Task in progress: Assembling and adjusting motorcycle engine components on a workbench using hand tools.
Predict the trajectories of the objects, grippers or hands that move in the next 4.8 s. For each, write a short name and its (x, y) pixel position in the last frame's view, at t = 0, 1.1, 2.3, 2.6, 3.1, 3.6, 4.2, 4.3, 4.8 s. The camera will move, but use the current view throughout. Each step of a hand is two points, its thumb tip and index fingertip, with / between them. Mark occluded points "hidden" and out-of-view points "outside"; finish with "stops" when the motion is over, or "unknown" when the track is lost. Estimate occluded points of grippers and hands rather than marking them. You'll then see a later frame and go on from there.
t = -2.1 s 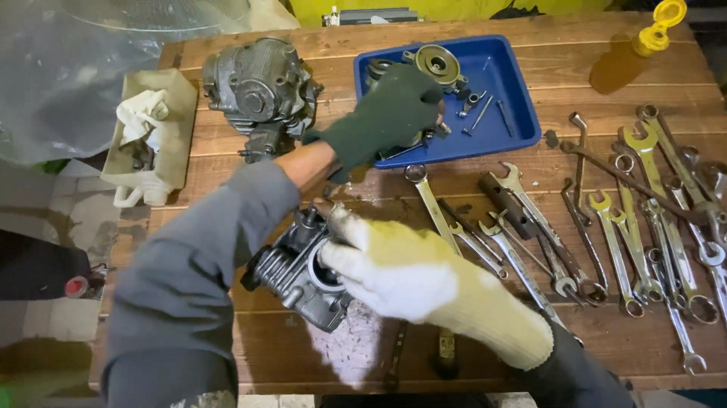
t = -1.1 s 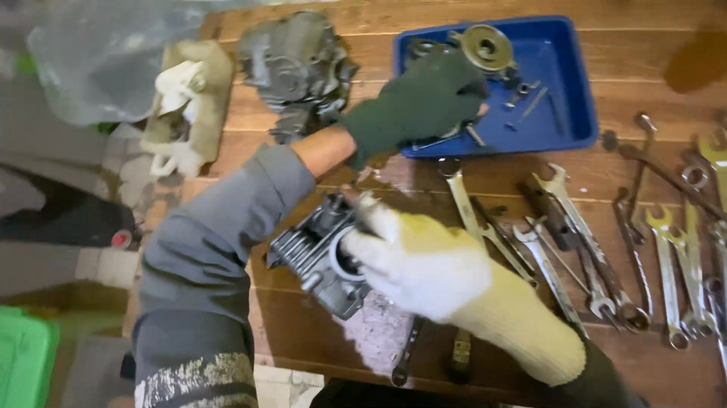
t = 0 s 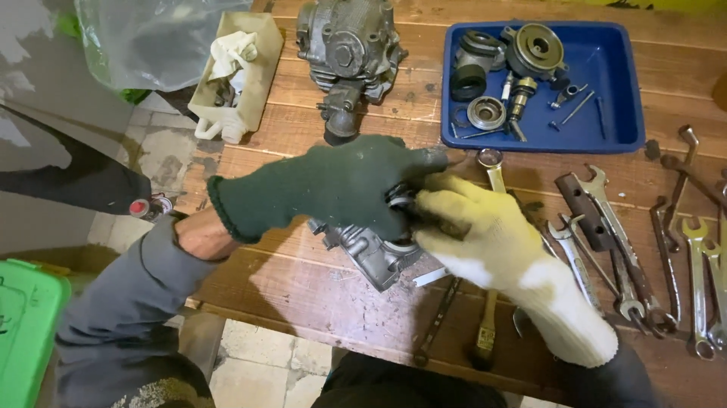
finned cylinder head: (373, 244) (395, 248) (409, 229) (409, 231) (408, 236) (408, 240) (409, 245) (412, 247) (417, 259)
long dark bolt: (535, 224) (535, 224) (535, 224) (535, 224) (586, 254) (477, 271) (471, 282) (469, 283) (468, 305)
left hand: (411, 238)/(458, 168) (419, 215)/(414, 210) (424, 166)/(375, 188) (421, 169)/(373, 176) (415, 169)/(362, 188) (420, 180)/(357, 188) (420, 186)/(355, 199) (428, 191)/(365, 211) (428, 206)/(362, 226)
right hand: (420, 236)/(413, 200) (495, 336)/(502, 302) (577, 277)/(575, 264) (554, 264)/(573, 261) (616, 291)/(619, 259) (520, 330)/(532, 329) (492, 350)/(525, 331) (493, 350)/(525, 324) (486, 370)/(513, 354)

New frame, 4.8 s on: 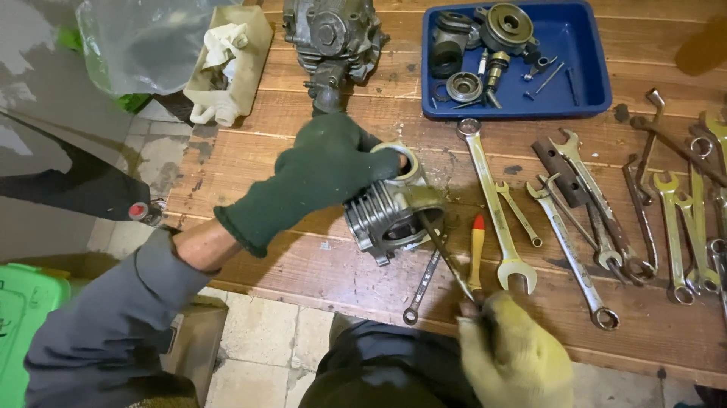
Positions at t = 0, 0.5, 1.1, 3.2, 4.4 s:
finned cylinder head: (393, 206) (396, 210) (398, 209) (415, 175) (413, 185)
long dark bolt: (448, 258) (451, 272) (448, 266) (455, 285) (454, 261)
left hand: (402, 158)/(340, 173) (403, 162)/(365, 193) (404, 167)/(353, 189) (409, 170)/(414, 160) (405, 168)/(391, 148)
right hand: (467, 318)/(491, 298) (461, 328)/(495, 295) (456, 317)/(476, 277) (472, 296)/(461, 292) (473, 274)/(457, 262)

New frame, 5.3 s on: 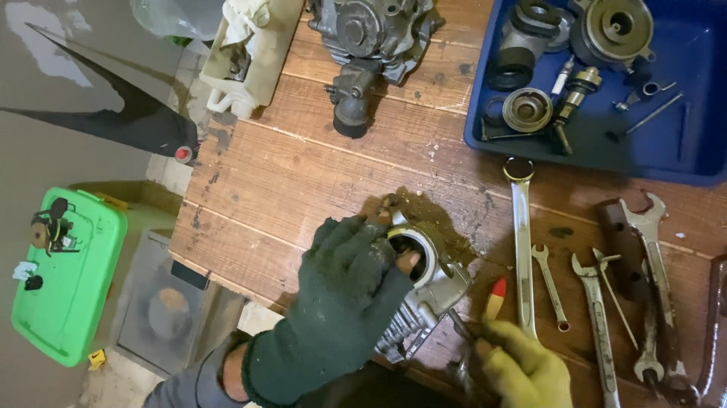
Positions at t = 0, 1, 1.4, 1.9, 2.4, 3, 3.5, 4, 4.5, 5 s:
finned cylinder head: (420, 283) (406, 274) (381, 287) (364, 315) (376, 313) (386, 307) (384, 305) (373, 319) stops
long dark bolt: (463, 329) (476, 302) (472, 299) (476, 301) (476, 337) (490, 346) stops
silver combination wrench: (601, 334) (601, 334) (601, 334) (601, 334) (601, 334) (601, 334) (589, 399) outside outside outside
left hand: (411, 264)/(391, 258) (379, 264)/(372, 248) (347, 292)/(348, 275) (342, 316)/(331, 305) (348, 321)/(345, 317) (362, 308)/(356, 308) (350, 308)/(357, 292) (345, 308)/(343, 309) (346, 323)/(347, 308) (350, 312)/(336, 315)
right hand: (483, 352)/(469, 328) (495, 330)/(490, 295) (491, 316)/(476, 290) (490, 320)/(489, 281) (487, 342)/(521, 281) (663, 381)/(717, 356) (604, 399)/(617, 377) outside/(586, 393) outside/(562, 357) (527, 402)/(558, 356)

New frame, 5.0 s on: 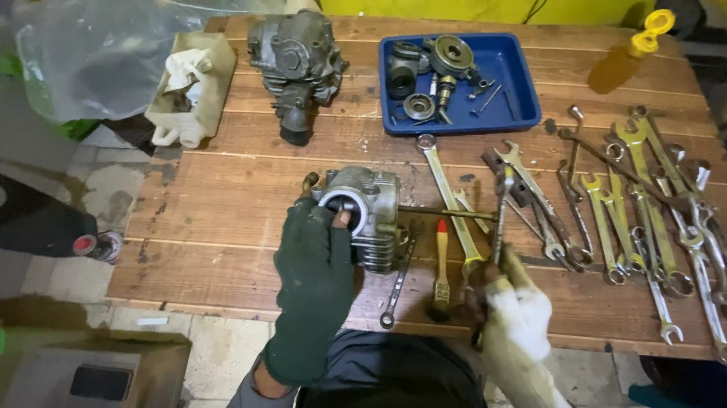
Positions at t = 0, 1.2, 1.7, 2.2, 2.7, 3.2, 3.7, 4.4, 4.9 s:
long dark bolt: (448, 212) (448, 212) (448, 212) (448, 212) (448, 212) (450, 223) (443, 222) (448, 231) (448, 231)
silver combination wrench: (498, 244) (503, 251) (504, 255) (509, 258) (503, 249) (519, 231) (512, 214) (506, 244) (502, 245)
left hand: (341, 228)/(336, 212) (343, 235)/(340, 221) (343, 234)/(340, 215) (339, 225)/(339, 214) (343, 228)/(337, 223) (347, 232)/(339, 228) (345, 232)/(335, 227) (345, 235)/(339, 237) (345, 237)/(338, 237)
right hand: (489, 269)/(496, 243) (488, 281)/(492, 255) (491, 275)/(492, 261) (491, 278)/(498, 250) (493, 274)/(493, 255) (505, 248)/(492, 240) (493, 230)/(493, 234) (498, 264)/(497, 256) (493, 264)/(492, 247)

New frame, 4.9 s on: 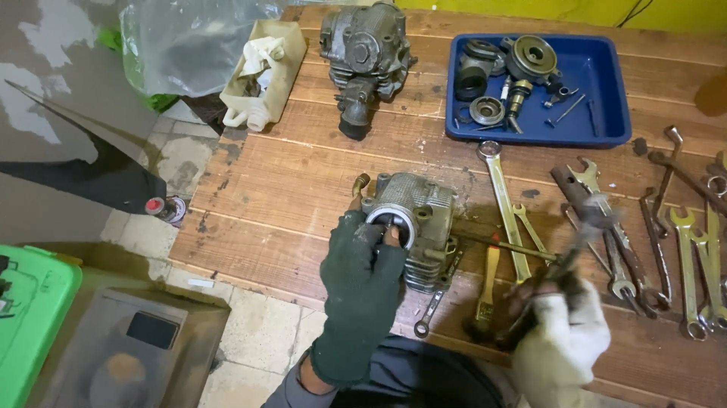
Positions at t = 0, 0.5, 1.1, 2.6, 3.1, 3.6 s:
silver combination wrench: (559, 270) (510, 279) (519, 281) (530, 307) (472, 271) (464, 252)
right hand: (548, 289)/(549, 271) (460, 295)/(484, 282) (499, 305)/(502, 294) (495, 322)/(502, 341) (442, 300)/(423, 255) (470, 285)/(473, 291)

